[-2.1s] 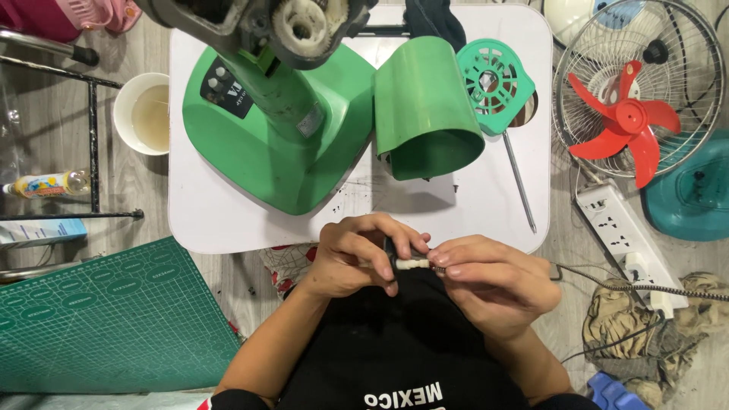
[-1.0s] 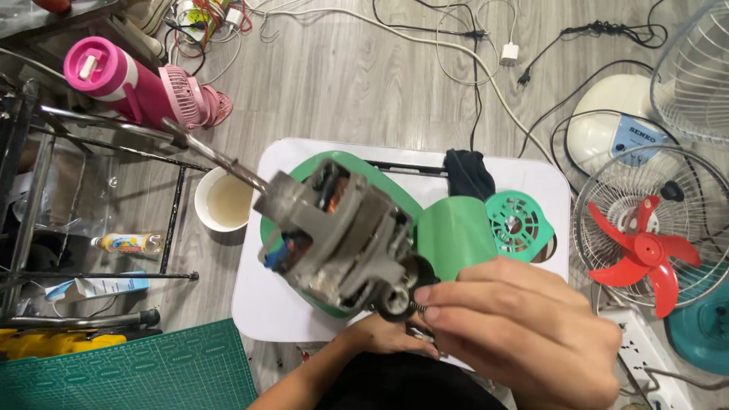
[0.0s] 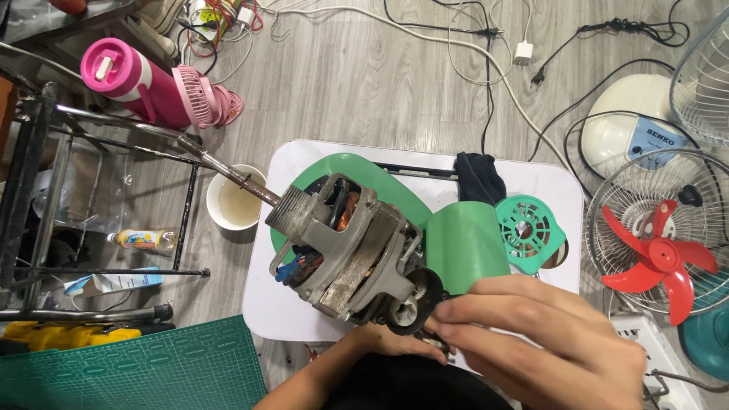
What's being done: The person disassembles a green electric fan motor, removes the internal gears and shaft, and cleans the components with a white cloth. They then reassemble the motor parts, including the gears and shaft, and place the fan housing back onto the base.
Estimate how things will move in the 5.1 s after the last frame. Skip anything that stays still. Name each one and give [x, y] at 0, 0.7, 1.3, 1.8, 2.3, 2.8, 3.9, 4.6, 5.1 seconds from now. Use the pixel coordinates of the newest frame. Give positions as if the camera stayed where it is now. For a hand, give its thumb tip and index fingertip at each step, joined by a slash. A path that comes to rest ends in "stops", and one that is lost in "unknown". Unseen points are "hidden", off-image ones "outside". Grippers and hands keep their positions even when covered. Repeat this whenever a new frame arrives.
white plastic gear shaft with black cover: [433, 339] [520, 360] [523, 362] [509, 361] [511, 352] [441, 349] [416, 333] [420, 327] [426, 313]
grey metal fan motor: [345, 251] [345, 251] [345, 251] [345, 251] [345, 251] [345, 251] [370, 242] [364, 246] [364, 249]
left hand: [441, 357]/[446, 351] [517, 394]/[512, 339] [537, 406]/[519, 354] [517, 401]/[505, 347] [491, 403]/[496, 306] [363, 338]/[323, 327] [409, 269]/[328, 220] [453, 300]/[414, 290] [451, 311]/[413, 291]
right hand: [442, 354]/[446, 339] [558, 375]/[559, 354] [540, 374]/[569, 345] [525, 360]/[549, 362] [542, 350]/[558, 357] [467, 365]/[469, 363] [443, 372]/[432, 348] [444, 352]/[423, 329] [458, 327]/[445, 339]

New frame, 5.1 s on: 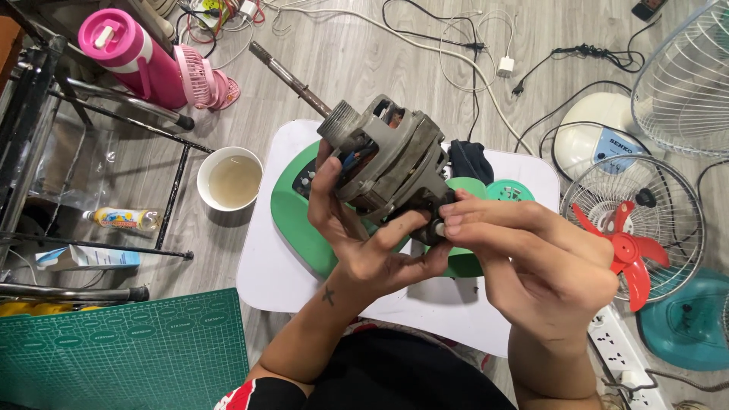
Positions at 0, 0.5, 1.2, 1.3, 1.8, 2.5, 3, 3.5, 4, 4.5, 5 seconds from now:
white plastic gear shaft with black cover: [434, 228] [432, 227] [434, 226] [434, 226] [439, 225] [437, 229] [459, 232] [497, 241] [496, 266] [481, 270] [468, 267]
grey metal fan motor: [385, 161] [383, 159] [378, 159] [379, 159] [386, 158] [381, 165] [380, 165] [379, 175] [368, 178] stops
left hand: [452, 236]/[421, 213] [444, 228]/[419, 211] [449, 236]/[419, 214] [446, 232]/[419, 214] [452, 240]/[423, 214] [450, 242]/[416, 218] [447, 244]/[413, 216] [443, 253]/[405, 230] [450, 310]/[447, 256] [487, 284]/[481, 257] [459, 280]/[452, 255]
right hand: [464, 233]/[456, 234] [450, 239]/[449, 231] [456, 235]/[461, 243] [450, 237]/[461, 243] [453, 243]/[463, 250] [456, 245]/[458, 236] [486, 229]/[509, 231] [542, 241]/[567, 241] [523, 264]/[526, 250] [496, 262]/[491, 256] [494, 270]/[493, 264]

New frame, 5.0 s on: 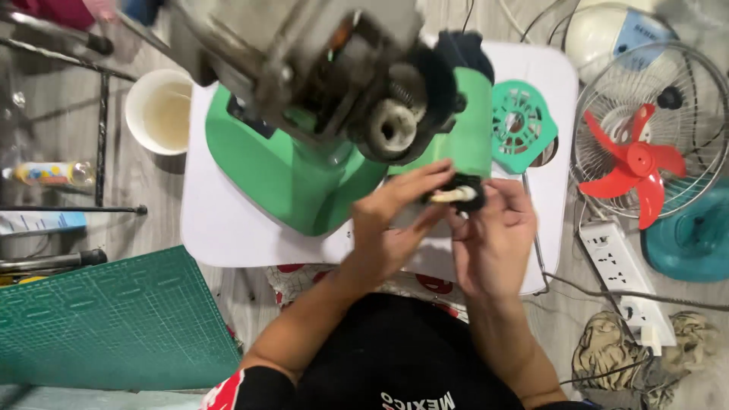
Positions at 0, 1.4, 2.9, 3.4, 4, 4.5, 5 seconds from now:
white plastic gear shaft with black cover: [459, 194] [461, 220] [496, 206] stops
left hand: [448, 211]/[438, 179] [136, 216]/[144, 214] [180, 198]/[184, 190] [195, 194]/[191, 174] [177, 161]/[161, 149] [173, 150]/[160, 141] [166, 155]/[140, 151]
right hand: [492, 197]/[491, 191] [514, 225]/[509, 212] [413, 285]/[410, 269] [418, 310]/[419, 299] [402, 140]/[417, 122] [397, 161]/[381, 150] [399, 142]/[374, 137]

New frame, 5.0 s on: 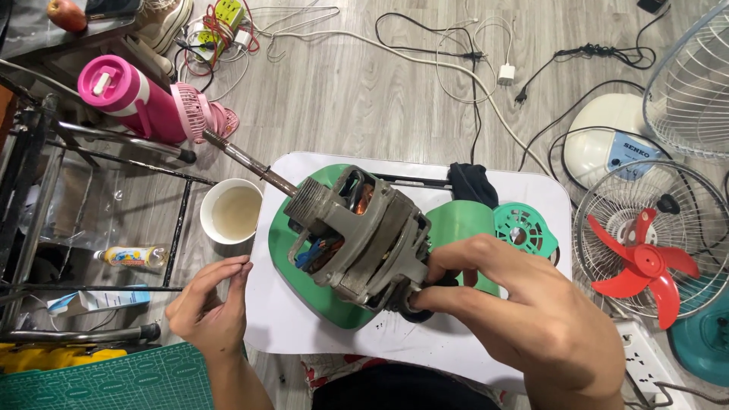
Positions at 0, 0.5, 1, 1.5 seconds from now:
left hand: [251, 266]/[236, 266] [299, 327]/[298, 339] [418, 401]/[409, 390] [422, 388]/[435, 371]
right hand: [443, 302]/[426, 300] [444, 371]/[436, 359] [427, 400]/[421, 392] [440, 397]/[438, 385]

